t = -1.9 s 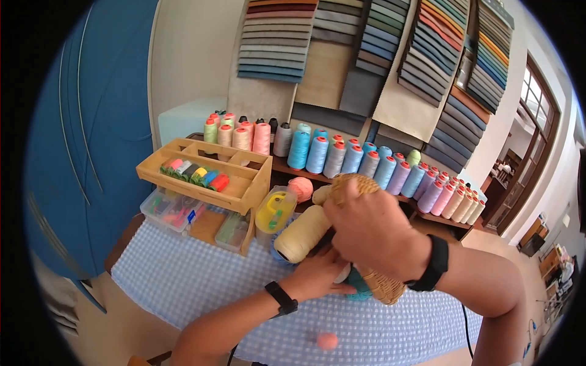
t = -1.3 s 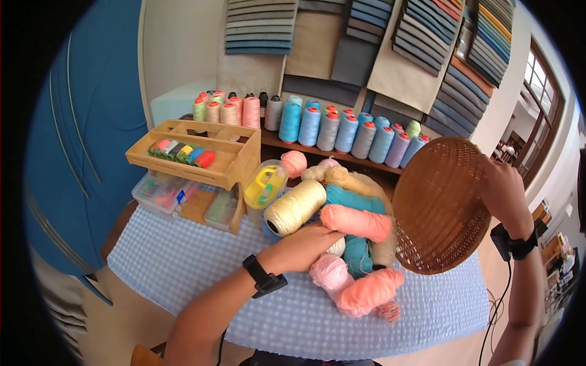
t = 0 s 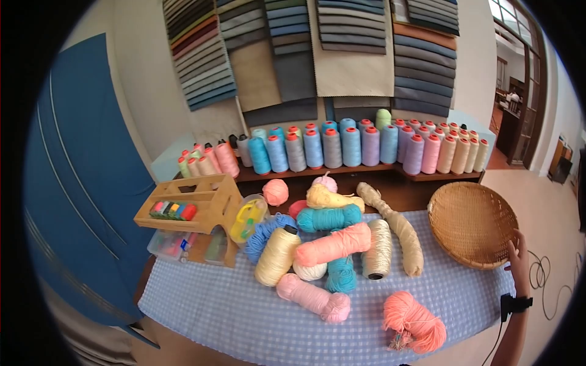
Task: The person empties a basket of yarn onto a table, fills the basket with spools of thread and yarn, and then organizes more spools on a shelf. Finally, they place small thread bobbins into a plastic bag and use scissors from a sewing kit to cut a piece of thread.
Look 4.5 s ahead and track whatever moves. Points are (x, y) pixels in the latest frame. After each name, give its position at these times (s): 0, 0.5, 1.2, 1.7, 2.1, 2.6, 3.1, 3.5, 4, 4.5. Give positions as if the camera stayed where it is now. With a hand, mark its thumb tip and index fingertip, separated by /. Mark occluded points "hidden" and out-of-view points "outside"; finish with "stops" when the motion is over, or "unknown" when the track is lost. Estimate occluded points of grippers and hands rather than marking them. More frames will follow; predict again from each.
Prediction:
round woven basket: (472, 224) (473, 224) (473, 224) (473, 224) (473, 224) (476, 218) (387, 274) (328, 281) (263, 316) (332, 335)
pale yellow thread spool: (277, 256) (277, 256) (277, 256) (277, 256) (277, 256) (280, 251) (288, 244) stops
coral looped yarn hank: (415, 321) (415, 321) (403, 323) (434, 235) (410, 204) stops
light pink yarn skein: (313, 298) (313, 298) (313, 298) (313, 298) (335, 291) (344, 268) (342, 272) (341, 276) (339, 281) (339, 281)
small multicolored yarn ball: (399, 339) (399, 339) (399, 339) (399, 339) (399, 339) (399, 339) (399, 341) (399, 342) (399, 344) (437, 271)
white yarn ball: (309, 269) (309, 269) (309, 269) (309, 269) (309, 269) (306, 239) (314, 238) (319, 237) (325, 236) (325, 236)
teal yarn skein: (341, 274) (341, 274) (341, 274) (341, 274) (341, 274) (349, 238) (352, 238) stops

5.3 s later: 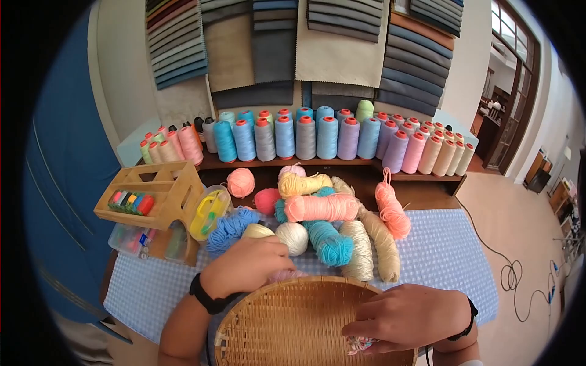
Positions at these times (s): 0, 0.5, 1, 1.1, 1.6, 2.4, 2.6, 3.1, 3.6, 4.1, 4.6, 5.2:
round woven basket: (311, 329) (311, 329) (311, 329) (311, 329) (323, 326) (321, 325) stops
pale yellow thread spool: (257, 232) (257, 232) (257, 232) (257, 232) (257, 232) (257, 232) (257, 232) (257, 232) (257, 232) (257, 232) (265, 249) (268, 248)
shiny beige thread spool: (357, 251) (357, 251) (357, 251) (357, 251) (357, 251) (357, 251) (357, 251) (357, 251) (357, 251) (357, 251) (357, 251) (359, 232)
light pink yarn skein: (286, 275) (275, 244) (249, 202) (247, 202) (235, 204) stops
small multicolored yarn ball: (361, 343) (360, 326) (360, 320) (357, 319) (388, 237) (371, 201) stops
left hand: (281, 278)/(294, 270) (251, 245)/(254, 226) (252, 235)/(241, 207) (250, 228)/(240, 202) (287, 301)/(300, 276) (280, 293)/(297, 275) (285, 285)/(306, 265) (274, 261)/(274, 250) (273, 257)/(259, 253) (274, 258)/(257, 255) (261, 264)/(259, 245) (279, 264)/(273, 221)
right hand: (367, 351)/(352, 333) (365, 333)/(362, 315) (360, 333)/(353, 309) (358, 331)/(353, 306) (381, 242)/(392, 223) (345, 271)/(366, 271) (357, 262)/(366, 262) (394, 222)/(392, 219) (397, 206)/(401, 204) (390, 236)/(394, 236) (365, 247)/(358, 236) (360, 248)/(354, 241)

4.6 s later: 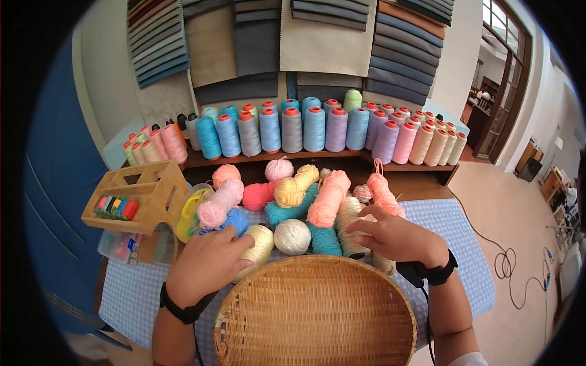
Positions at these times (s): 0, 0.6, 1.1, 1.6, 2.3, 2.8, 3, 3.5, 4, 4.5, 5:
pale yellow thread spool: (255, 249) (257, 247) (240, 243) (291, 316) (328, 338) (328, 349) stops
shiny beige thread spool: (351, 227) (351, 227) (350, 228) (350, 227) (392, 192) (372, 292) (360, 295) (303, 226) (297, 230) (345, 329) (333, 283)
left hand: (251, 265)/(247, 246) (269, 264)/(261, 219) (241, 263)/(249, 211) (300, 329)/(315, 282) (311, 353)/(337, 320) (336, 327)/(346, 226) (335, 323)/(338, 223) (309, 292)/(282, 187) (294, 264)/(287, 197) (309, 341)/(364, 308) (318, 326)/(335, 251)
right hand: (358, 242)/(350, 231) (353, 244)/(346, 236) (353, 250)/(345, 233) (370, 255)/(345, 235) (442, 204)/(419, 168) (417, 263)/(377, 260) (396, 266)/(391, 180) (364, 273)/(324, 242) (367, 295)/(377, 294) (348, 283)/(358, 278) (354, 269)/(346, 254)

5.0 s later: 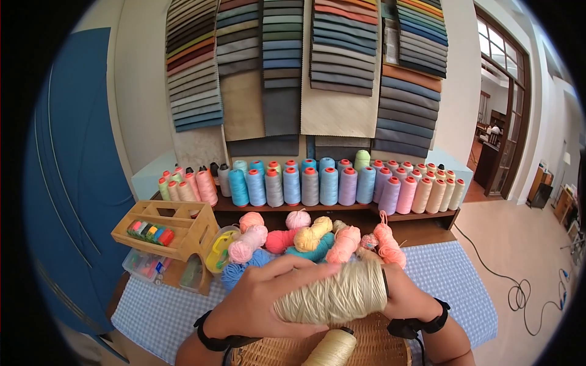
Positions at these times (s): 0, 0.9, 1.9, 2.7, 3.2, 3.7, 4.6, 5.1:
pale yellow thread spool: (331, 350) (331, 350) (331, 350) (315, 364) outside outside outside outside
shiny beige thread spool: (331, 293) (331, 275) (357, 274) outside outside stops
left hand: (321, 331)/(334, 275) (328, 309)/(324, 244) (342, 316)/(362, 276) (308, 361)/(340, 331) (293, 363)/(304, 348) (292, 360)/(304, 342) (244, 298)/(244, 296) (220, 276)/(226, 272)
right hand: (352, 295)/(346, 283) (364, 291)/(356, 296) (358, 305)/(370, 243) outside/(357, 339) outside/(347, 337) outside/(341, 339) (379, 278)/(389, 266) (354, 261)/(338, 238)

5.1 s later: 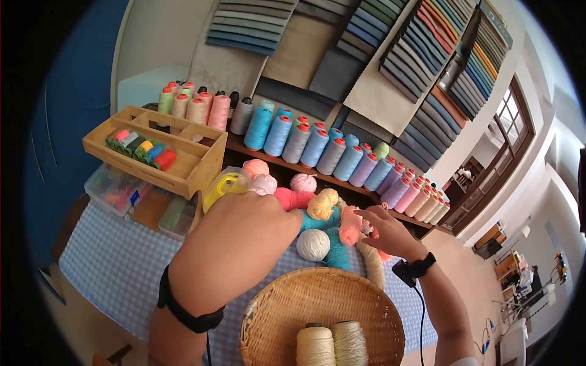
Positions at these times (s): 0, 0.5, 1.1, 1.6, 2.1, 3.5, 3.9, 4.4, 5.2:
coral cylindrical yarn skein: (351, 225) (359, 220) (368, 268) (361, 278) (336, 304) (333, 314) stops
yellow yarn skein: (322, 203) (322, 203) (322, 203) (322, 203) (322, 203) (322, 203) (321, 204) (336, 194) (369, 247)
left hand: (270, 232)/(279, 227) (305, 240)/(317, 232) (344, 270)/(351, 250) (350, 294)/(334, 267) (319, 302)/(303, 289) (234, 179)/(252, 172) (251, 201)/(273, 191) (241, 196)/(257, 190) (344, 259)/(353, 233)
right hand: (365, 241)/(358, 215) (358, 228)/(354, 202) (367, 300)/(354, 259) (364, 289)/(365, 257) (362, 314)/(358, 290) (364, 242)/(364, 233) (337, 222)/(317, 198) (349, 208)/(347, 188) (390, 270)/(402, 230)

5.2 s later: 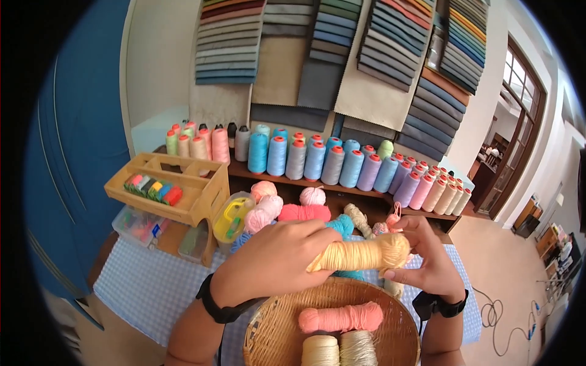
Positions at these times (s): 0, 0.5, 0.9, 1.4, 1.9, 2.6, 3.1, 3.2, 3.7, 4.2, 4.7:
yellow yarn skein: (359, 254) (360, 266) (351, 288) (345, 298) (343, 303) stops
long beige twisted yarn hank: (363, 227) (363, 227) (363, 227) (363, 227) (363, 227) (363, 227) (363, 227) (363, 227) (363, 227) (363, 227) (374, 241)
left hand: (326, 269)/(332, 243) (341, 285)/(339, 257) (333, 304)/(319, 281) (308, 308)/(317, 289) (309, 309)/(313, 291) outside outside outside outside (313, 340)/(305, 334) (290, 282)/(284, 282)
right hand: (382, 276)/(394, 233) (385, 277)/(375, 251) (374, 296)/(370, 276) (378, 300)/(376, 294) (374, 299)/(376, 293) (382, 295)/(382, 286) (394, 272)/(399, 266) (394, 269)/(399, 264) (389, 267)/(394, 262) (383, 244)/(390, 244) (393, 257)/(399, 234)

